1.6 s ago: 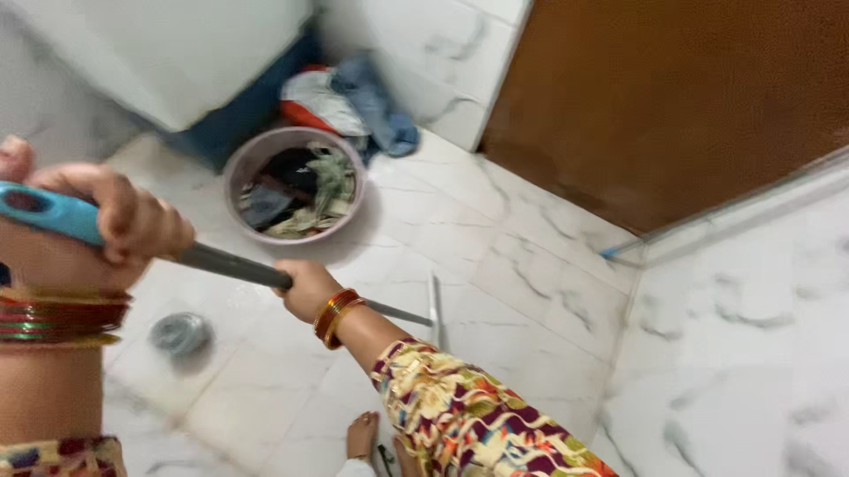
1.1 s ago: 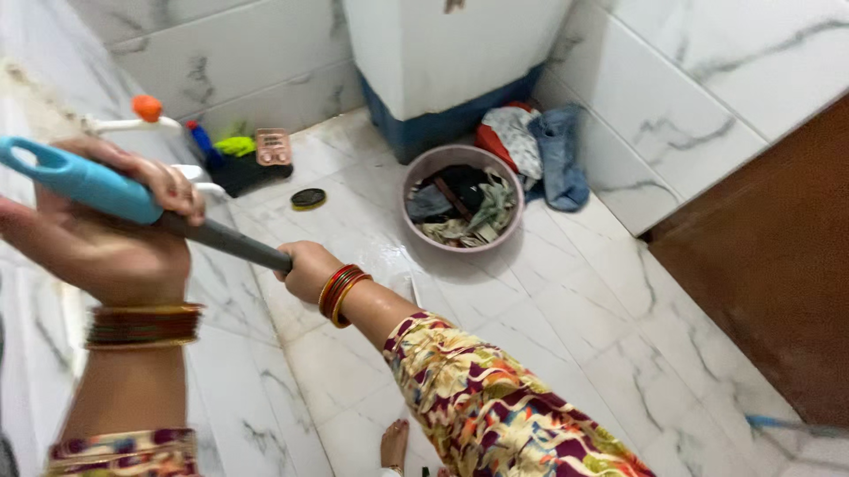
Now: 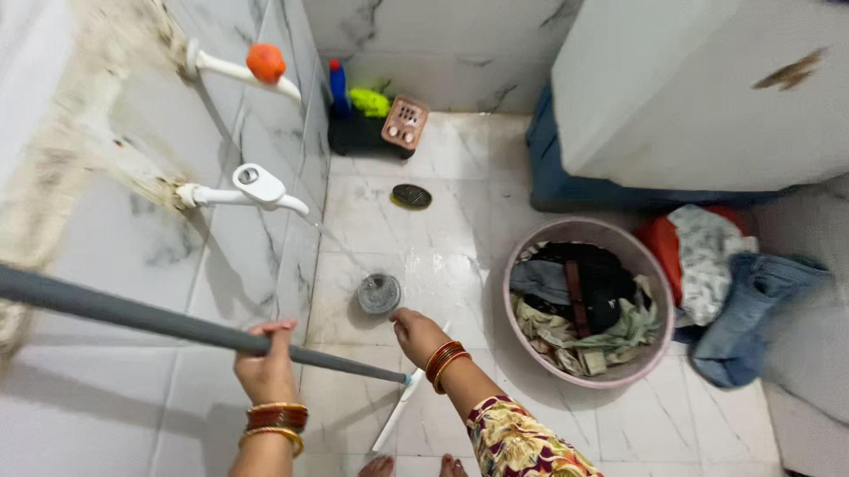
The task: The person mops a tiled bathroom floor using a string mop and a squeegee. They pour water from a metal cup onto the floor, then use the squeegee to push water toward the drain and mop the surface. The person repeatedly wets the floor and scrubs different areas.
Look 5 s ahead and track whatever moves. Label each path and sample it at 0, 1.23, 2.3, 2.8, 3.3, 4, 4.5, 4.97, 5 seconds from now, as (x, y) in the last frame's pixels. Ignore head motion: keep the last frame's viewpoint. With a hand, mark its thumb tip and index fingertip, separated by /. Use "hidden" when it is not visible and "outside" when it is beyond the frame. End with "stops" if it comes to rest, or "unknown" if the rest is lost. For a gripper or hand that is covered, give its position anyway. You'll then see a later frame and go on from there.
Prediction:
floor squeegee with grey pole and blue grip: (299, 354) (347, 340) hidden hidden (345, 357) (321, 308) (332, 321) (346, 321) (348, 320)
round steel water pot: (378, 294) (388, 317) outside outside (448, 346) (357, 272) (364, 280) (369, 295) (369, 295)
left hand: (286, 325)/(279, 328) (320, 326)/(330, 312) unknown
right hand: (399, 327)/(393, 319) (390, 342)/(388, 339) outside outside (425, 354)/(438, 348) (354, 296)/(352, 292) (365, 307)/(363, 304) (374, 317)/(371, 316) (373, 317)/(370, 316)

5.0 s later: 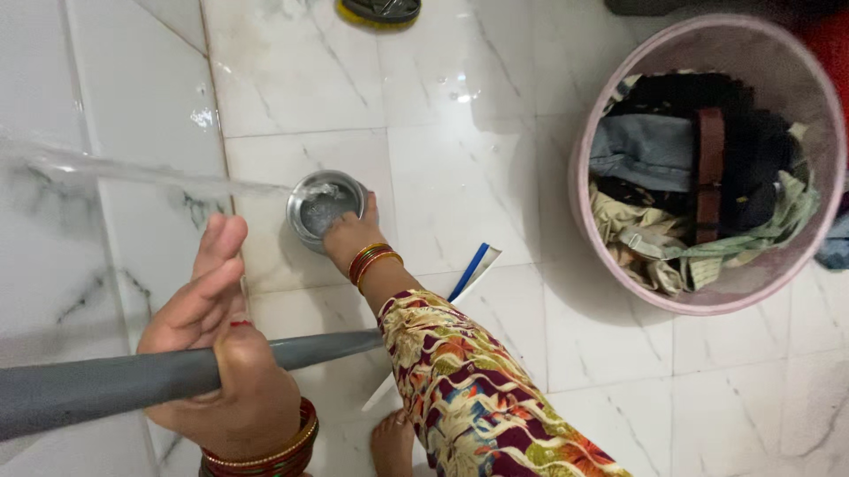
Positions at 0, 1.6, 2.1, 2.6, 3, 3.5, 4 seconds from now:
floor squeegee with grey pole and blue grip: (272, 356) hidden hidden hidden (248, 412) (284, 386) (339, 411)
round steel water pot: (328, 209) (546, 281) outside (459, 226) (317, 193) (364, 213) (389, 240)
right hand: (342, 240)/(338, 236) (584, 311)/(584, 293) outside (489, 234)/(491, 214) (324, 232)/(314, 215) (345, 236)/(332, 215) (346, 424)/(343, 375)

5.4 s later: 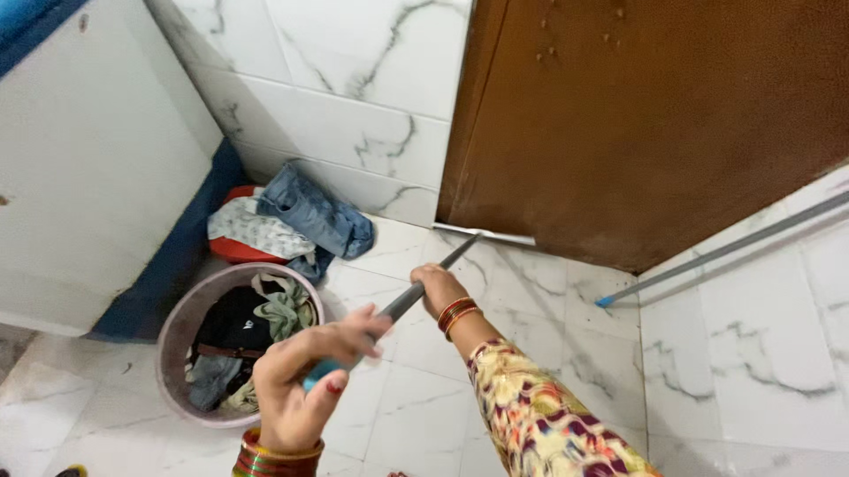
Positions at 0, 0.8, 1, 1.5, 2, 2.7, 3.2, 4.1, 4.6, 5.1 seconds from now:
floor squeegee with grey pole and blue grip: (414, 293) (456, 406) outside outside (601, 403) outside outside outside outside outside
left hand: (359, 356)/(355, 363) outside outside outside outside outside outside outside unknown
right hand: (428, 286)/(417, 287) (442, 383)/(442, 374) (435, 438)/(430, 435) (506, 442)/(499, 438) (559, 399)/(552, 381) outside outside/(480, 470) outside outside outside

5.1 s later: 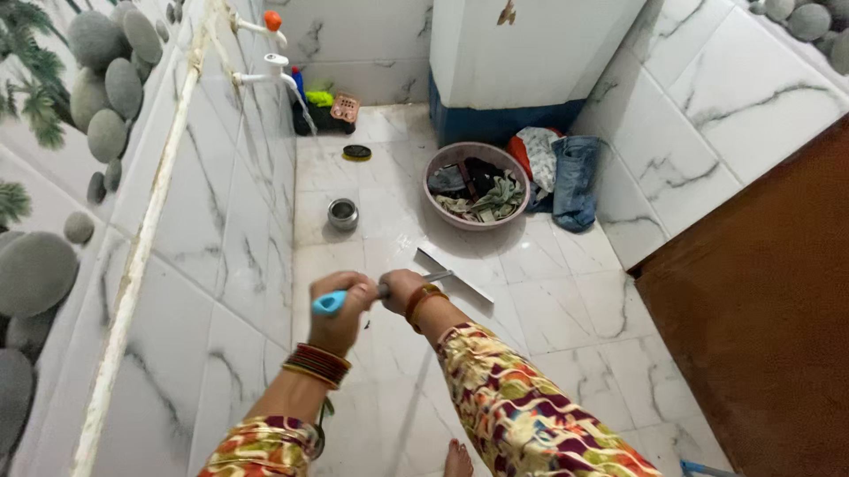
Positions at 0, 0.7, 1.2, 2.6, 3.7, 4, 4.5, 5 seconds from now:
floor squeegee with grey pole and blue grip: (385, 290) (317, 298) (581, 302) outside outside (790, 158) (670, 90) (656, 29)
string mop with grey pole: (710, 470) (710, 470) (710, 470) (710, 470) outside outside (712, 140) (661, 81)
left hand: (362, 293)/(370, 302) (270, 256)/(265, 273) (560, 275)/(548, 286) outside outside (839, 75)/(821, 83) (723, 32)/(710, 37) outside
right hand: (385, 301)/(384, 299) (327, 312)/(330, 310) (568, 306)/(564, 306) outside outside outside (719, 109)/(726, 114) (685, 45)/(679, 43)

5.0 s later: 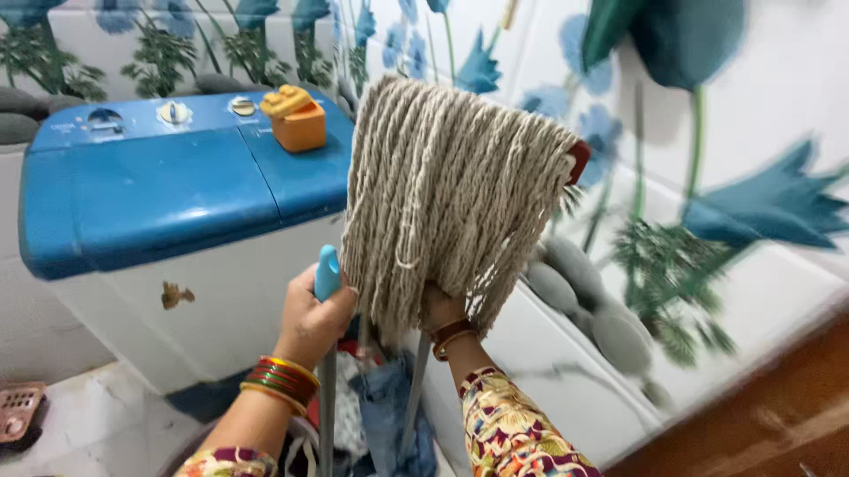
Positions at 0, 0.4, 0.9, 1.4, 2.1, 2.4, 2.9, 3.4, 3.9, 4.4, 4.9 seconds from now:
floor squeegee with grey pole and blue grip: (326, 384) (349, 307) (350, 290) (348, 304) outside outside outside outside hidden hidden hidden
string mop with grey pole: (431, 298) (402, 261) (399, 245) (393, 410) stops
left hand: (351, 289)/(342, 298) (373, 238)/(364, 242) (368, 236)/(359, 241) (369, 232)/(363, 239) (315, 420)/(300, 449) outside unknown
right hand: (429, 283)/(425, 274) (397, 251)/(398, 255) (390, 229)/(406, 231) (367, 268)/(362, 267) (285, 465)/(296, 471) outside outside outside outside unknown

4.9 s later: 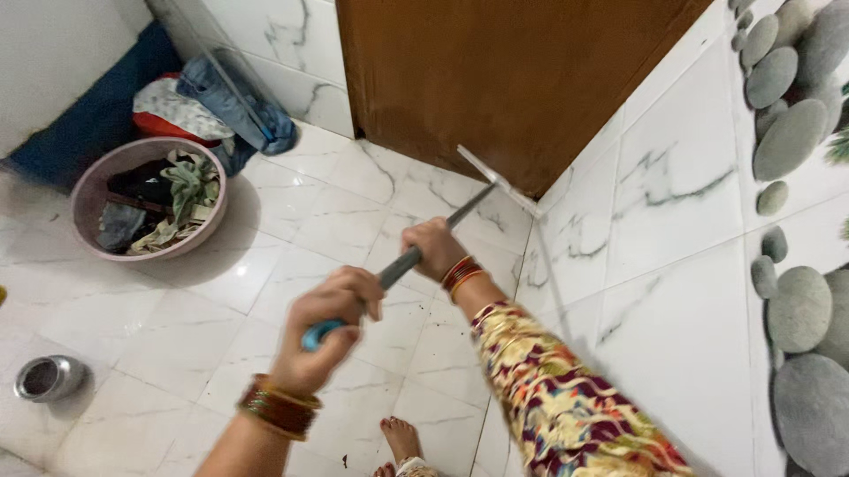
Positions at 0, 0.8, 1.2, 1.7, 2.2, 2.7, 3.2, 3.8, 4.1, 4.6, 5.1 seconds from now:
floor squeegee with grey pole and blue grip: (407, 261) (448, 227) (464, 245) (386, 304) (144, 467) (351, 340) (238, 415) outside (72, 419) outside outside
left hand: (352, 339)/(345, 337) (421, 272)/(419, 268) (454, 293)/(449, 290) (315, 358)/(310, 354) outside (275, 446)/(271, 441) outside outside outside outside outside
right hand: (405, 251)/(409, 254) (437, 222)/(443, 227) (448, 239)/(460, 243) (372, 286)/(388, 297) (175, 431)/(186, 436) (358, 320)/(362, 320) (260, 387)/(269, 388) outside (117, 400)/(132, 390) outside outside

